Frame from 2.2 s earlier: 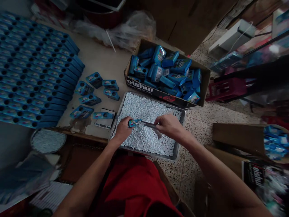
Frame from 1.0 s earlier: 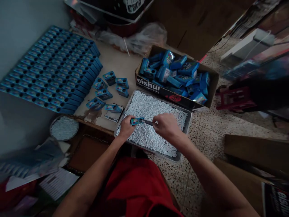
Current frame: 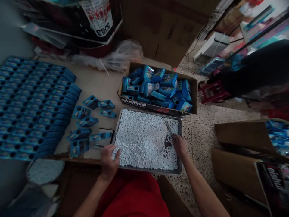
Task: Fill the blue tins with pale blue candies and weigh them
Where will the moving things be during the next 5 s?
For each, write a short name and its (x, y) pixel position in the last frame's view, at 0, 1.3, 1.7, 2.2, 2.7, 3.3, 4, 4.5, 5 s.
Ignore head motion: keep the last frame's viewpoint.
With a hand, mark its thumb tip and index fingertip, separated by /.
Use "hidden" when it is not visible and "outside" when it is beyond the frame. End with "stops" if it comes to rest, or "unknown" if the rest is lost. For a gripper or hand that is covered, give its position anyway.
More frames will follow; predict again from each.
metal scoop: (170, 131) hidden (156, 141) (149, 143) (147, 137) (153, 145) (158, 140) (153, 141) (153, 140)
blue tin: (158, 96) (158, 96) (156, 89) (138, 126) (138, 129) (139, 132) (147, 128) (139, 130) (139, 131)
left hand: (116, 147)/(113, 145) (146, 125)/(153, 121) (155, 95)/(155, 88) (135, 124)/(135, 124) unknown

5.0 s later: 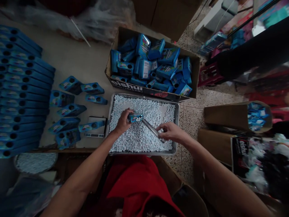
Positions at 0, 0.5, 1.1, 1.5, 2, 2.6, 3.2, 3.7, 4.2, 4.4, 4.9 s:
metal scoop: (150, 127) (148, 127) (142, 124) (163, 125) (145, 123) (160, 122) (160, 127) (168, 116) (149, 120) (144, 122) (139, 122)
blue tin: (135, 118) (126, 117) (125, 121) (127, 121) (123, 122) (104, 109) (90, 70) stops
blue tin: (126, 68) (126, 68) (126, 68) (126, 68) (126, 68) (126, 68) (126, 68) (122, 68) (123, 114) (122, 110) (128, 111)
left hand: (135, 122)/(135, 116) (128, 122)/(126, 115) (124, 125)/(126, 118) (126, 125)/(125, 118) (123, 126)/(123, 119) (103, 113)/(99, 105) (92, 68)/(87, 57) (119, 74)/(116, 62) (123, 118)/(120, 113) (121, 115)/(120, 109) (119, 116)/(126, 109)
right hand: (160, 137)/(155, 134) (156, 129)/(151, 127) (153, 128)/(146, 126) (173, 129)/(168, 128) (157, 125)/(152, 124) (169, 129)/(166, 127) (161, 138)/(158, 134) (170, 125)/(168, 124) (151, 124)/(149, 121) (146, 126)/(143, 123) (146, 132)/(143, 129)

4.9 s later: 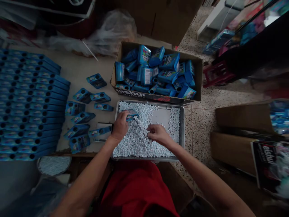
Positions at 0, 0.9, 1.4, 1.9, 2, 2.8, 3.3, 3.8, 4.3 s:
metal scoop: (142, 127) (159, 126) (157, 128) (149, 126) (149, 127) (163, 129) (157, 130) (150, 128) (152, 133)
blue tin: (132, 117) (132, 115) (145, 116) (138, 117) (138, 118) (142, 118) (143, 115) (137, 119) (140, 123)
left hand: (124, 122)/(130, 115) (134, 119)/(128, 114) (145, 121)/(142, 114) (136, 119)/(138, 114) (135, 120)/(138, 115) (142, 123)/(139, 117) (144, 120)/(141, 113) (135, 122)/(136, 117) (138, 125)/(139, 120)
right hand: (150, 136)/(147, 134) (163, 137)/(161, 136) (159, 136)/(158, 133) (157, 137)/(154, 134) (156, 137)/(154, 134) (167, 140)/(165, 139) (159, 139)/(158, 136) (158, 136)/(155, 134) (161, 141)/(158, 139)

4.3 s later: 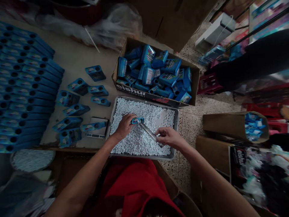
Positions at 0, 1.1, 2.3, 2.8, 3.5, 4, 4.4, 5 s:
metal scoop: (149, 131) (143, 125) (161, 130) (162, 131) (160, 115) (143, 129) (146, 127) (142, 126)
blue tin: (137, 121) (126, 121) (92, 52) (96, 61) stops
blue tin: (122, 67) (122, 67) (122, 67) (123, 66) (123, 54) (126, 108) (130, 117) (130, 118)
left hand: (135, 123)/(137, 118) (125, 124)/(126, 118) (94, 55)/(89, 49) (125, 66)/(121, 58) (122, 62)/(118, 54) (122, 111)/(119, 104) (125, 115)/(124, 114) unknown
right hand: (157, 140)/(155, 138) (153, 129)/(149, 128) (169, 137)/(166, 136) (167, 138)/(165, 138) (162, 122)/(162, 120) (147, 132)/(143, 130) (155, 137)/(150, 134) (146, 131)/(145, 132)

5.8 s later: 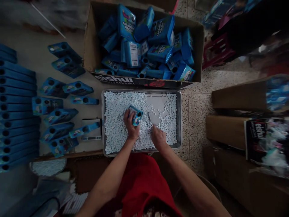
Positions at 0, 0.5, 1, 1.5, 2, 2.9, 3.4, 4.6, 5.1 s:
metal scoop: (153, 125) (153, 124) (149, 126) (164, 113) (151, 117) (140, 127) (158, 120) (155, 127) (154, 120)
blue tin: (135, 116) (135, 110) (135, 116) (126, 112) (138, 113) (129, 117) (135, 116) (129, 116) (107, 110)
left hand: (139, 119)/(134, 112) (137, 114)/(137, 106) (131, 120)/(137, 111) (128, 116)/(127, 108) (140, 117)/(137, 109) (125, 119)/(129, 112) (137, 117)/(133, 112) (125, 122)/(131, 114) (107, 113)/(102, 105)
right hand: (154, 132)/(152, 130) (159, 134)/(157, 131) (159, 136)/(156, 135) (171, 121)/(169, 121) (152, 121)/(151, 120) (150, 136)/(147, 134) (163, 131)/(161, 130) (168, 135)/(164, 135) (159, 126)/(158, 127)

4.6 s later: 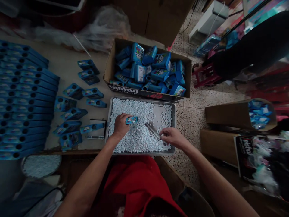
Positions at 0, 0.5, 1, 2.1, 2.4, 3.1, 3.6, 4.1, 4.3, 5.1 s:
metal scoop: (153, 131) (152, 126) (154, 125) (163, 128) (173, 137) (169, 135) (150, 131) (143, 129) (137, 128) (151, 132)
blue tin: (132, 121) (115, 113) (67, 78) (69, 80) stops
blue tin: (139, 72) (139, 72) (139, 72) (125, 112) (152, 144) (150, 125) (141, 115) (129, 110) (133, 111) (134, 116)
left hand: (128, 124)/(134, 118) (115, 115)/(113, 109) (69, 70)/(60, 73) (127, 116)/(119, 109) (148, 149)/(151, 142) (143, 128)/(144, 125) (142, 119)/(137, 116) (128, 113)/(128, 107) (129, 115)/(131, 109) (126, 121)/(137, 119)
right hand: (163, 138)/(160, 138) (156, 132)/(156, 133) (156, 134)/(155, 134) (165, 138)/(164, 136) (169, 144)/(169, 143) (168, 147)/(168, 145) (150, 136)/(149, 134) unknown

